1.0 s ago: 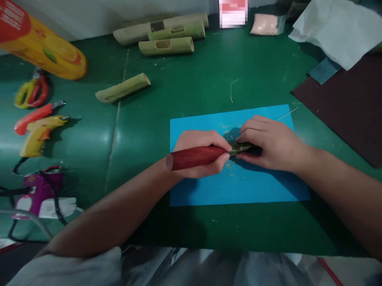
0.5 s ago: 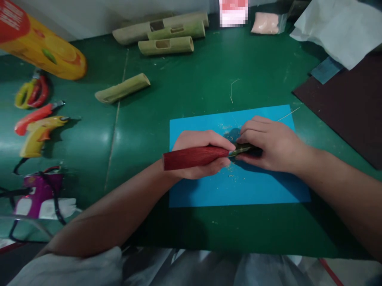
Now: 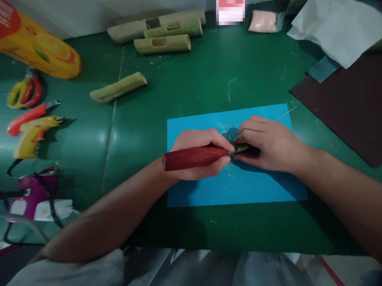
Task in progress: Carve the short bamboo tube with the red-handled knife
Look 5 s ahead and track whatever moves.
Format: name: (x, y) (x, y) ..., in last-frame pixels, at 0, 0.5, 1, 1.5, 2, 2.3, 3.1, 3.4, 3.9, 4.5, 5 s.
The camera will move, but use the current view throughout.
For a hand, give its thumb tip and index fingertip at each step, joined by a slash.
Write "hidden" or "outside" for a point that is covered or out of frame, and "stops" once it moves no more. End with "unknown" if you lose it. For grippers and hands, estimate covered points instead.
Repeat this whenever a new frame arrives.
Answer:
left hand: (231, 156)/(230, 153) (233, 164)/(233, 153) (235, 161)/(234, 153) (232, 162)/(230, 151) (236, 170)/(234, 152) (230, 171)/(236, 155) (234, 162)/(234, 155) (230, 159)/(231, 157) (236, 163)/(236, 154) (232, 160)/(230, 154) (236, 166)/(236, 155)

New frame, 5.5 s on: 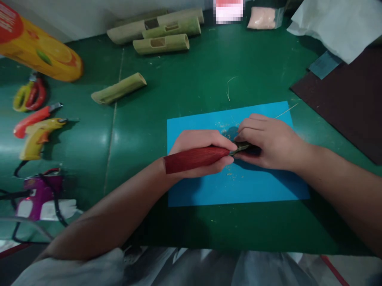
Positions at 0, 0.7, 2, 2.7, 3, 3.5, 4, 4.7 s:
red-handled carving knife: (201, 157) (200, 156) (198, 156) (202, 157) (192, 158) (201, 157) (192, 156) (198, 157)
left hand: (236, 161)/(235, 156) (236, 164)/(236, 155) (230, 153)/(229, 155) (236, 160)/(235, 155) (231, 159)/(231, 155) (235, 159)/(233, 154) (228, 156)/(229, 153) (231, 161)/(232, 154)

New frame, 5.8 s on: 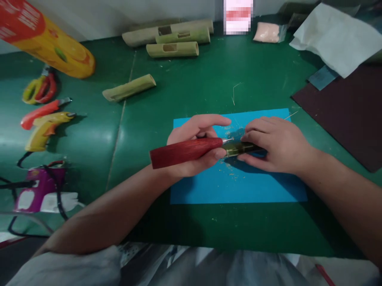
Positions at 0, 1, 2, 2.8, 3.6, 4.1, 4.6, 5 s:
red-handled carving knife: (191, 150) (321, 118) (276, 143) (276, 152) (276, 151) (281, 154) (292, 149) (279, 151)
left hand: (229, 155)/(230, 126) (232, 158)/(226, 146) (232, 153)/(230, 147) (232, 154)/(228, 148) stops
right hand: (237, 155)/(243, 145) (281, 110)/(273, 111) (233, 146)/(243, 145) (232, 150)/(244, 149) (236, 148)/(235, 151) (239, 149)/(240, 156) (247, 146)/(247, 149) (235, 150)/(236, 153)

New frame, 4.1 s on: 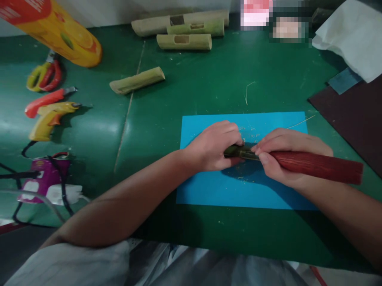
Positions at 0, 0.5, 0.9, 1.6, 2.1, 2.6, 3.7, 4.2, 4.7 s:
red-handled carving knife: (304, 163) (320, 159) (304, 160) (301, 159) (302, 160) (303, 162) (302, 160) (306, 162) (302, 169)
right hand: (254, 153)/(256, 161) (265, 150)/(266, 155) (251, 154)/(253, 157) (251, 155)/(250, 156) (252, 155)/(251, 158) (257, 152)/(257, 159) (252, 151)/(253, 159) (255, 153)/(257, 159) (253, 161)/(254, 166)

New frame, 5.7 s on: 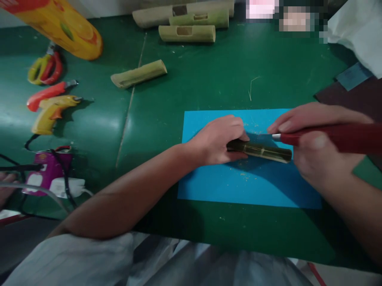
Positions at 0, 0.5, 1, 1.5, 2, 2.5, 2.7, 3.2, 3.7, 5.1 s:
red-handled carving knife: (331, 138) (308, 148) (306, 157) (307, 194) (297, 203) (295, 205) (295, 205) (292, 205) (289, 206) (337, 146)
short dark green bamboo tube: (259, 151) (254, 151) (253, 152) (253, 151) (238, 149) (237, 149) (237, 148) (237, 148) (237, 149) (256, 150)
right hand: (293, 140)/(277, 139) (253, 151)/(257, 148) (255, 150)/(257, 159) (268, 182)/(247, 165) (256, 186)/(240, 178) (254, 187)/(237, 177) (256, 186)/(237, 177) (249, 190)/(238, 180) (246, 191)/(238, 182) (276, 143)/(268, 143)

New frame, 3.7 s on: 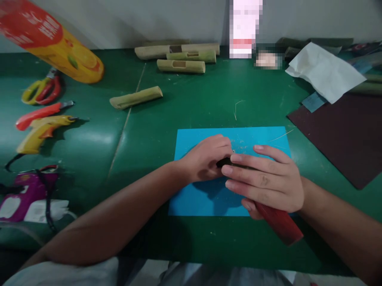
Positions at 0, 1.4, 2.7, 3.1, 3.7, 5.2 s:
red-handled carving knife: (270, 214) (294, 161) (280, 161) (301, 159) (279, 158) (285, 163)
short dark green bamboo tube: (226, 163) (243, 164) (240, 163) (243, 161) (241, 162) (240, 162)
left hand: (234, 165)/(230, 166) (237, 168)/(231, 161) (235, 167)/(233, 159) (235, 165)/(233, 157) (234, 166)/(230, 158) (237, 167)/(230, 159)
right hand: (234, 203)/(225, 195) (252, 159)/(248, 159) (246, 154)/(250, 163) (270, 150)/(257, 158) (251, 150)/(245, 154) (252, 157)/(244, 157)

